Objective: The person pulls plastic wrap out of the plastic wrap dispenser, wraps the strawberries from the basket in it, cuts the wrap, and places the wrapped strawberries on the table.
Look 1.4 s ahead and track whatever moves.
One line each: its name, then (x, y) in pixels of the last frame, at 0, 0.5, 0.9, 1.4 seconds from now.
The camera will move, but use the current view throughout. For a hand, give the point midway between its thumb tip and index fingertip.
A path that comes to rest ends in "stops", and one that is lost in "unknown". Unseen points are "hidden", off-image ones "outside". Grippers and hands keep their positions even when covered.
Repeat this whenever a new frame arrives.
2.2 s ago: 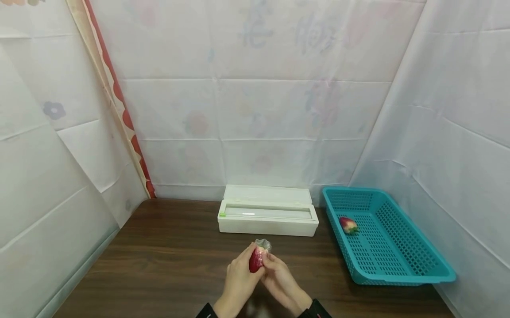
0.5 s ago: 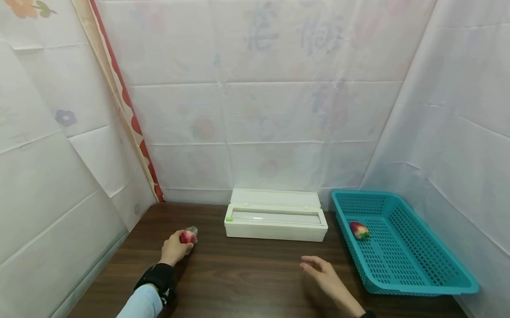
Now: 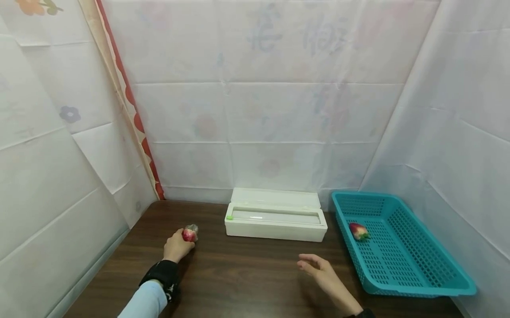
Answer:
left hand: (180, 238) (180, 237) (182, 233) (195, 230)
right hand: (294, 260) (293, 262) (295, 259) (300, 252)

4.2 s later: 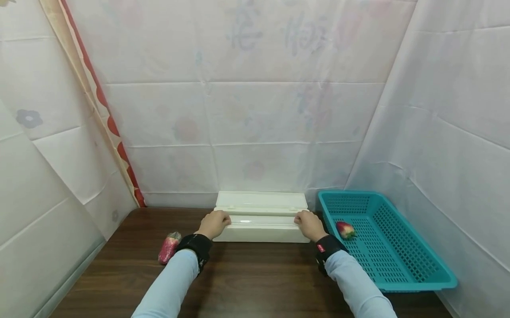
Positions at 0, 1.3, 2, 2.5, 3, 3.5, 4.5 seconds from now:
clear plastic wrap sheet: hidden hidden hidden hidden (261, 215) (261, 210) (265, 201)
left hand: (223, 224) (221, 218) (221, 219) (220, 220) (218, 212) (217, 200) (213, 183)
right hand: (289, 223) (292, 219) (292, 220) (293, 219) (295, 210) (299, 201) (310, 183)

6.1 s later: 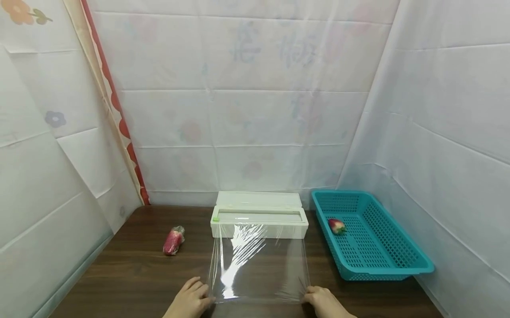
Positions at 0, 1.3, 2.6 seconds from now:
left hand: (206, 305) outside unknown

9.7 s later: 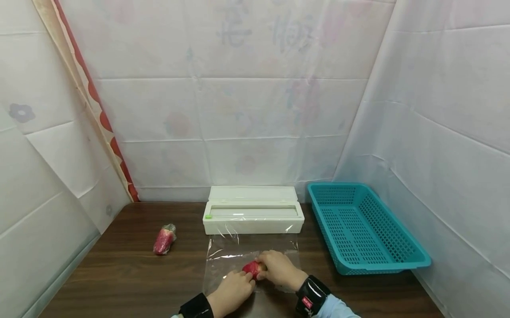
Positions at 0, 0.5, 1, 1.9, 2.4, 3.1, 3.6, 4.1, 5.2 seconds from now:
red strawberry with green leaves: (254, 269) (255, 270) (256, 271) (254, 271) (254, 271) (254, 268) (257, 267) (259, 265) (255, 257)
clear plastic wrap sheet: (253, 257) (253, 255) (253, 255) (254, 253) (254, 252) (254, 250) (251, 247) (253, 245) (254, 240)
left hand: (242, 289) (240, 281) (240, 281) (244, 275) (235, 270) (219, 260) (241, 264) (252, 266) (249, 256)
right hand: (249, 271) (247, 272) (248, 279) (250, 273) (249, 269) (249, 266) (249, 264) (252, 261) (251, 259)

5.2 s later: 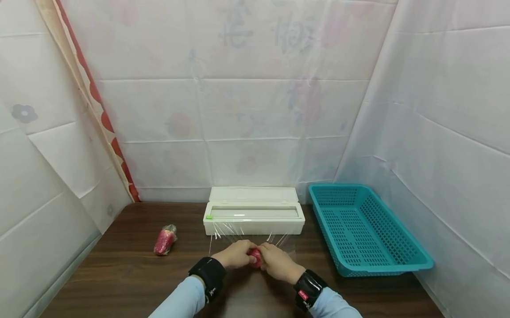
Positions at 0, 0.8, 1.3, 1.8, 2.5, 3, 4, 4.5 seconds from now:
red strawberry with green leaves: (256, 258) (257, 255) (257, 253) (255, 252) (255, 246) (257, 244) (257, 241) (256, 238)
left hand: (249, 257) (247, 257) (246, 254) (247, 252) (246, 248) (246, 247) (247, 243) (247, 241)
right hand: (252, 260) (253, 255) (252, 249) (253, 255) (252, 246) stops

